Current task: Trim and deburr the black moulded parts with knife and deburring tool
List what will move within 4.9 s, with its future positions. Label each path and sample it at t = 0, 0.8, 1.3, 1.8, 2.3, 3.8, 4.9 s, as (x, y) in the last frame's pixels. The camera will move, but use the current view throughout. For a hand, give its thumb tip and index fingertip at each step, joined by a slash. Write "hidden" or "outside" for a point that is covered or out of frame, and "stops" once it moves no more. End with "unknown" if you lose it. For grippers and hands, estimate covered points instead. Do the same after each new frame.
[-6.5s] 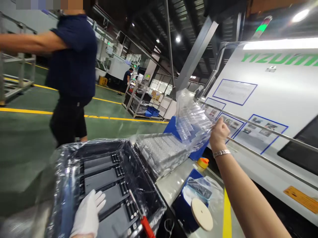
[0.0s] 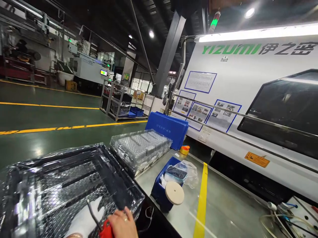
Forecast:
red air blow gun: hidden (156, 176) (164, 169) (161, 176) (157, 183) (158, 186) (154, 178)
left hand: (101, 204)/(101, 197) (119, 169)/(122, 163) (130, 154)/(133, 153) (136, 155)/(133, 158) (137, 154)/(134, 158) (141, 156)/(138, 159) unknown

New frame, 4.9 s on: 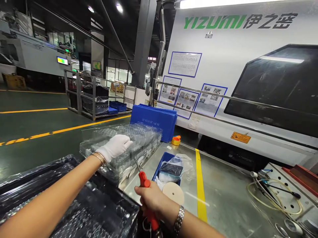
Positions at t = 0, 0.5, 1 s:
red air blow gun: (147, 192) (160, 186) (162, 190)
right hand: (137, 190)/(140, 190) (152, 184)/(154, 184) (148, 190)/(152, 193)

